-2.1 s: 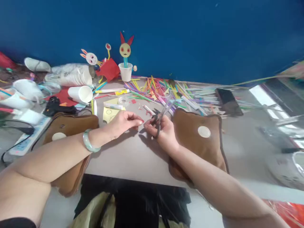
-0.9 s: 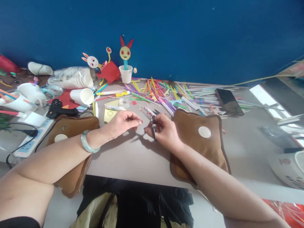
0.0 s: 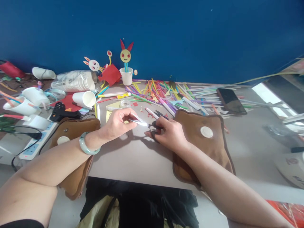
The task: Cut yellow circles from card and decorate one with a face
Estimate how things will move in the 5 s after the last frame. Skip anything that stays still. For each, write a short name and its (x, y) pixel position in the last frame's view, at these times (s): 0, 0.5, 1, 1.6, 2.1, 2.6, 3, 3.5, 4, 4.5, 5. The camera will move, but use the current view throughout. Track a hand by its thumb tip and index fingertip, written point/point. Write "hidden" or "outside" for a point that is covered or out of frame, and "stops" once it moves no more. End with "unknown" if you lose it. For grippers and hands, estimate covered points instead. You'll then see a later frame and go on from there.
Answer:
black-handled scissors: (149, 126) (149, 125) (148, 126) (148, 126) (148, 126) (148, 125) (166, 112) (160, 117) stops
small red paper cutout: (136, 122) (136, 122) (137, 123) (137, 123) (137, 123) (137, 123) (139, 119) (144, 126) (145, 126) stops
left hand: (137, 123)/(137, 122) (137, 122)/(137, 122) (136, 123)/(137, 122) (136, 124)/(137, 123) (136, 124)/(137, 125) (138, 123)/(137, 124) (139, 119)/(139, 121) (144, 125)/(143, 127) (145, 125)/(144, 128) (144, 121)/(145, 128) (147, 127)/(144, 129)
right hand: (148, 132)/(158, 129) (148, 132)/(157, 129) (147, 132)/(159, 131) (147, 132)/(159, 130) (147, 132)/(158, 130) (147, 130)/(161, 130) (156, 117)/(158, 119) (146, 128)/(153, 123) stops

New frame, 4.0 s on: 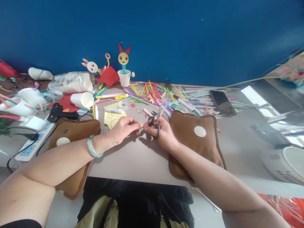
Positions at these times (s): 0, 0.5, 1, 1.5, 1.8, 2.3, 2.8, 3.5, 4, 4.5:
black-handled scissors: (158, 116) (158, 116) (158, 116) (149, 124) (147, 125) stops
small red paper cutout: (143, 126) (144, 126) (144, 127) (138, 122) (135, 122) stops
left hand: (143, 125)/(141, 128) (142, 121)/(142, 128) (144, 127)/(142, 129) (139, 122)/(137, 123) (136, 122)/(136, 122) stops
right hand: (143, 128)/(151, 123) (146, 125)/(151, 123) (144, 127)/(150, 124) (147, 133)/(157, 129) stops

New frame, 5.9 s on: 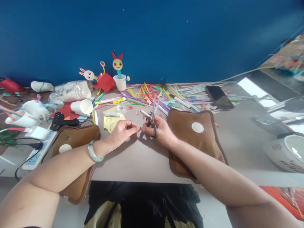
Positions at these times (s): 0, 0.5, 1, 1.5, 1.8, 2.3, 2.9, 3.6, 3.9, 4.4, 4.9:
black-handled scissors: (153, 118) (156, 115) (154, 115) (150, 120) (145, 124) (140, 130) (146, 121) (139, 125) (136, 123) (133, 123) (133, 123)
small red paper cutout: (141, 129) (139, 124) (142, 126) (139, 129) (138, 131) (135, 132) hidden hidden hidden hidden (137, 138)
left hand: (140, 127)/(138, 131) (139, 123)/(140, 124) (139, 127)/(141, 126) (140, 129)/(140, 128) (139, 132)/(136, 131) (136, 132)/(136, 132) (136, 136)/(136, 138) (137, 140)/(138, 141) (137, 139)/(137, 141) (136, 131)/(136, 133) (133, 142)/(136, 140)
right hand: (141, 130)/(148, 124) (145, 123)/(150, 120) (144, 124)/(149, 122) (140, 130)/(147, 124) (139, 132)/(145, 127) (135, 137)/(142, 132) (145, 129)/(151, 123) (145, 129)/(144, 124) (141, 129)/(144, 124) (135, 127)/(138, 131) (138, 139)/(139, 139)

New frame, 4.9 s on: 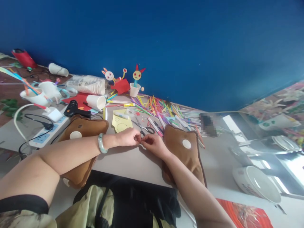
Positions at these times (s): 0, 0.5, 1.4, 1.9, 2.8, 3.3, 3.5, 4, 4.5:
left hand: (137, 144)/(140, 143) (138, 143)/(140, 139) (139, 140)/(142, 137) (140, 142)/(142, 141) (138, 142)/(141, 143) (138, 141)/(141, 140) (137, 142)/(139, 140) (135, 147)/(137, 148) (134, 143)/(139, 145)
right hand: (142, 142)/(142, 143) (140, 145)/(141, 144) (142, 142)/(144, 144) (145, 140)/(146, 142) (146, 138)/(147, 141) (146, 134)/(147, 138) (145, 138)/(146, 140) (143, 150)/(143, 152) (142, 149)/(141, 151)

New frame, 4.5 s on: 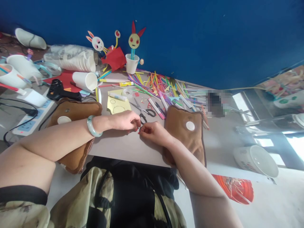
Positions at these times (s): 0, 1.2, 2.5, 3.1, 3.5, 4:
left hand: (134, 127)/(139, 129) (133, 127)/(141, 123) (135, 126)/(141, 124) (132, 126)/(139, 124) (133, 124)/(138, 123) (134, 120)/(137, 122)
right hand: (142, 133)/(142, 135) (136, 129)/(138, 129) (149, 131)/(147, 132) (138, 131)/(135, 132) (140, 131)/(133, 130) (141, 131)/(132, 128)

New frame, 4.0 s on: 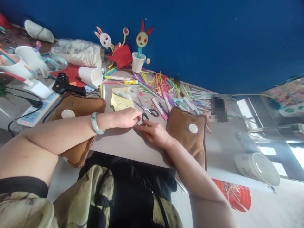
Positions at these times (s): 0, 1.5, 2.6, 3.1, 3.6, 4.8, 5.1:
small red paper cutout: hidden hidden hidden (137, 131) hidden (141, 126) (140, 127)
left hand: (137, 119)/(139, 121) (148, 108)/(147, 110) (135, 129)/(132, 128) (136, 128)/(132, 128) (132, 131)/(130, 133) (130, 134)/(135, 125) (130, 133)/(133, 128)
right hand: (143, 130)/(135, 127) (152, 119)/(148, 114) (142, 133)/(139, 126) (139, 132)/(138, 130) (141, 132)/(138, 133) (153, 132)/(144, 126) (151, 131)/(143, 126)

